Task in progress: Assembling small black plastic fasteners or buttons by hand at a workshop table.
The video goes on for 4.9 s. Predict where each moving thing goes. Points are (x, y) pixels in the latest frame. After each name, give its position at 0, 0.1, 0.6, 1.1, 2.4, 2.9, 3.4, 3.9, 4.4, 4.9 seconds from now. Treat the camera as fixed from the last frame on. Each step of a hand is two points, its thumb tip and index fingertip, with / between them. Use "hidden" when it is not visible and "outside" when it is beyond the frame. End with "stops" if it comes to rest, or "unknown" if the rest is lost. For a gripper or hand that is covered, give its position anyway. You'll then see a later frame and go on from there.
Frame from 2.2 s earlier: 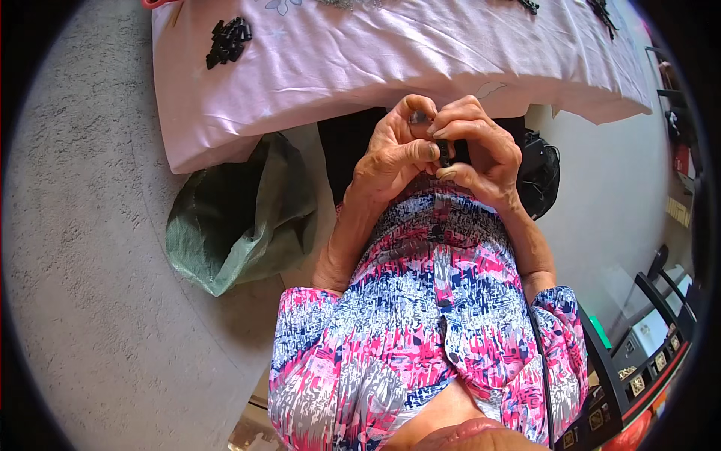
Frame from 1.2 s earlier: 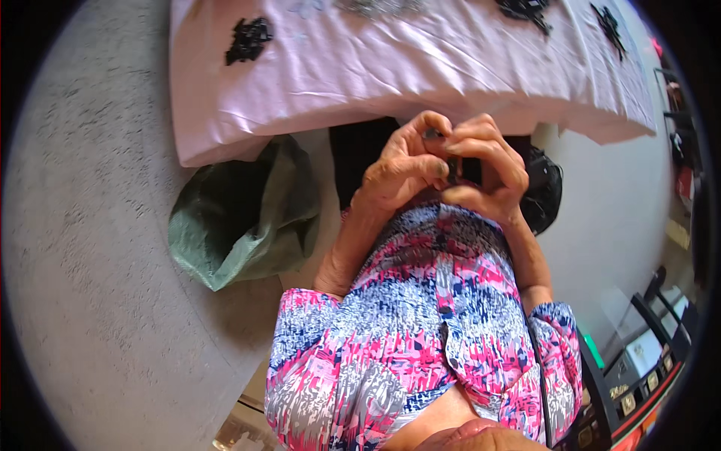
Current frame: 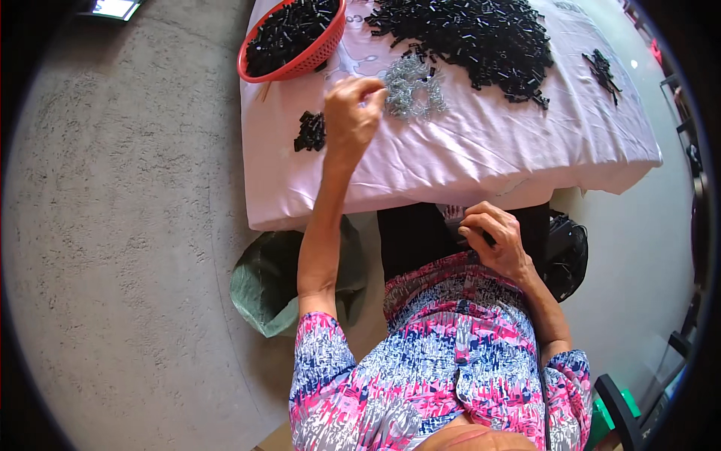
black plastic cord lock barrel: hidden hidden hidden (431, 71) (480, 132) (473, 127) (467, 99) (431, 130) (434, 167) (444, 173)
black plastic cord lock plunger: hidden hidden hidden hidden hidden hidden (469, 148) (469, 148) (460, 154) (472, 170)
left hand: (385, 92)/(382, 90) (413, 81)/(412, 76) (416, 77)/(421, 76) (430, 79)/(429, 70) (475, 138)/(476, 129) (462, 130)/(465, 121) (464, 103)/(458, 99) (432, 138)/(417, 119) (435, 177)/(428, 163) (432, 179)/(437, 168)
right hand: (464, 231)/(469, 225) (461, 231)/(466, 227) (459, 232)/(464, 227) (454, 234)/(458, 226) (490, 184)/(490, 180) (476, 147)/(485, 129) (486, 131)/(491, 115) (461, 156)/(470, 144) (470, 160)/(466, 148) (479, 175)/(477, 163)

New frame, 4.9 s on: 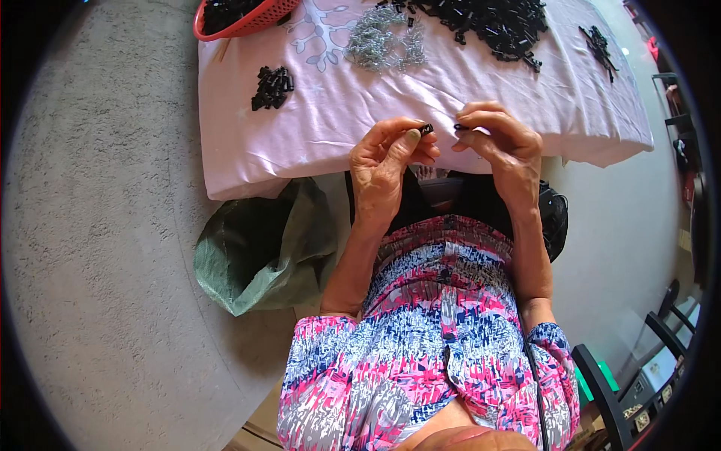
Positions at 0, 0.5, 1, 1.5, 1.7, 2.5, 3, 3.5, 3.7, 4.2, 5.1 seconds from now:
black plastic cord lock barrel: (426, 130) (439, 147) (452, 153) (422, 131) (403, 117) (396, 117) (397, 111) hidden hidden hidden hidden
black plastic cord lock plunger: (461, 127) (454, 144) (463, 149) (469, 100) hidden hidden hidden (457, 66) stops
small metal spring: hidden hidden hidden hidden hidden hidden (436, 60) (423, 91) (425, 88) (432, 99) (434, 95)
left hand: (412, 136)/(418, 123) (433, 156)/(436, 139) (448, 161)/(447, 147) (421, 138)/(418, 127) (401, 125)/(399, 115) (396, 124)/(396, 113) (387, 117)/(394, 103) (411, 101)/(414, 90) (425, 104)/(422, 87) (434, 107)/(431, 93) (425, 104)/(429, 92)
right hand: (466, 134)/(464, 120) (463, 148)/(461, 135) (467, 159)/(467, 146) (469, 109)/(475, 100) (457, 73)/(461, 66) (448, 65)/(441, 56) (437, 71)/(439, 59) (438, 96)/(427, 81) (440, 98)/(429, 84) (445, 96)/(438, 84) (444, 93)/(436, 89)

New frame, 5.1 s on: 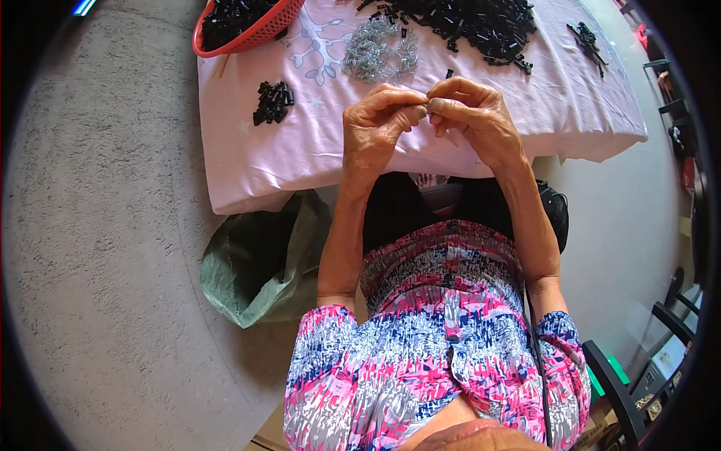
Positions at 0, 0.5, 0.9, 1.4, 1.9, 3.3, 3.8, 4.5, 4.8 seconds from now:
black plastic cord lock barrel: hidden hidden hidden (431, 146) (441, 150) (421, 138) (449, 170) (459, 179) (458, 181)
black plastic cord lock plunger: (449, 73) (449, 73) (449, 73) (449, 73) (449, 73) (456, 84) (471, 172) (467, 180) (468, 181)
small metal spring: (428, 104) (425, 102) (438, 93) (441, 144) (447, 144) hidden hidden hidden hidden
left hand: (421, 112)/(423, 101) (416, 105)/(415, 101) (394, 90)/(389, 84) (417, 151)/(418, 140) (427, 154)/(428, 142) (407, 146)/(411, 130) (435, 168)/(444, 158) (452, 183)/(454, 169) (453, 186)/(453, 172)
right hand: (438, 101)/(430, 97) (429, 107)/(426, 95) (449, 107)/(442, 93) (457, 148)/(453, 133) (458, 152)/(454, 137) (462, 88)/(458, 76) (475, 180)/(473, 168) (473, 188)/(470, 177) (475, 191)/(472, 181)

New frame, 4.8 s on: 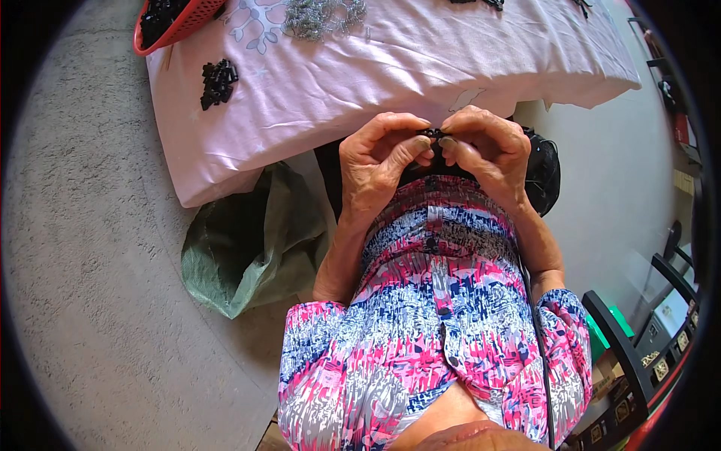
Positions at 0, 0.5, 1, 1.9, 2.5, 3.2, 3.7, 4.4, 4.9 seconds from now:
black plastic cord lock barrel: (429, 133) (427, 142) (428, 149) (434, 178) (434, 180) (289, 94) (218, 62) hidden hidden
black plastic cord lock plunger: (439, 133) (436, 143) (434, 151) (432, 164) (433, 171) hidden hidden hidden hidden
left hand: (423, 140)/(422, 124) (424, 149)/(424, 135) (421, 156)/(425, 140) (425, 169)/(425, 127) (422, 175)/(432, 141) (284, 97)/(280, 87) (212, 64)/(207, 65) outside outside
right hand: (450, 143)/(446, 132) (449, 152)/(445, 140) (441, 166)/(442, 149) (428, 197)/(433, 150) (426, 192)/(436, 162) (446, 157)/(453, 130) (432, 155)/(437, 140) (423, 168)/(426, 158) (421, 167)/(423, 158)

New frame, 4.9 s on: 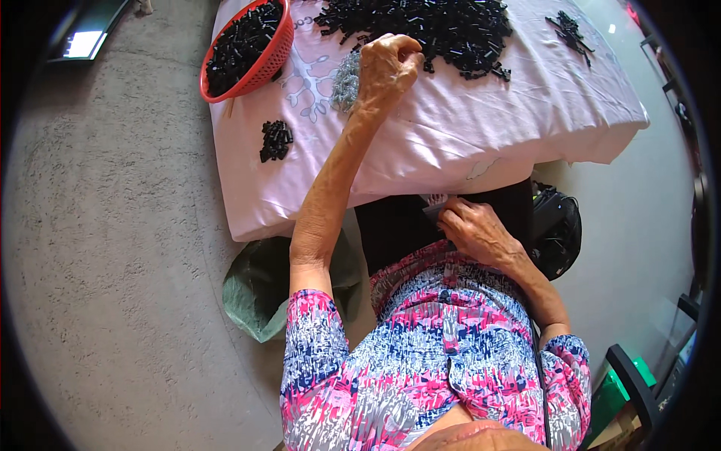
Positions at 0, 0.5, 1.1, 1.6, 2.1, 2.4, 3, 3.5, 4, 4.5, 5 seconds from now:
black plastic cord lock barrel: hidden hidden (392, 109) (373, 136) (379, 141) (399, 152) (419, 152) (391, 155) (398, 158) (408, 164) (409, 170)
small metal spring: hidden hidden hidden hidden (408, 114) (411, 141) (422, 147) hidden hidden hidden hidden
black plastic cord lock plunger: hidden hidden hidden hidden hidden hidden hidden hidden (436, 75) (423, 171) (421, 174)
left hand: (420, 53)/(418, 47) (427, 58)/(423, 41) (390, 108)/(386, 105) (372, 140)/(369, 130) (368, 147)/(367, 137) (385, 160)/(385, 148) (403, 161)/(405, 150) (382, 165)/(381, 152) (388, 168)/(386, 152) (405, 176)/(398, 158) (410, 182)/(400, 166)
right hand: (444, 228)/(446, 220) (450, 228)/(450, 221) (451, 217)/(447, 209) (422, 112)/(420, 106) (415, 117)/(413, 109) (421, 144)/(417, 131) (433, 151)/(429, 140) (440, 80)/(441, 75) (438, 83)/(441, 75) (433, 173)/(428, 174) (432, 179)/(426, 169)

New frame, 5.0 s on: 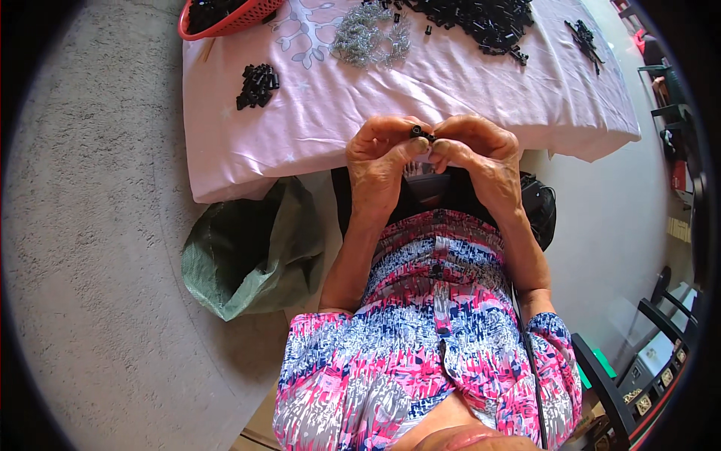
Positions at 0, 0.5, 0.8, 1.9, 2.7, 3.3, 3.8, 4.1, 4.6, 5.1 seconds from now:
black plastic cord lock barrel: (417, 132) (428, 137) (429, 147) (433, 161) (435, 178) (439, 197) (441, 202) (438, 199) stops
black plastic cord lock plunger: (429, 138) (439, 141) (448, 148) (443, 161) (440, 178) (438, 185) (440, 191) (438, 189) stops
left hand: (416, 145)/(408, 125) (428, 148)/(422, 131) (427, 158)/(425, 140) (431, 173)/(426, 152) (430, 187)/(430, 172) (430, 191)/(434, 150) (432, 195)/(434, 161) (430, 194)/(430, 167) (432, 194)/(434, 172) (423, 192)/(429, 163)
right hand: (442, 145)/(435, 133) (449, 148)/(444, 139) (453, 157)/(452, 143) (451, 172)/(448, 158) (447, 185)/(450, 173) (432, 213)/(441, 168) (435, 215)/(441, 180) (440, 209)/(439, 181) (441, 208)/(442, 183) (441, 217)/(446, 175)

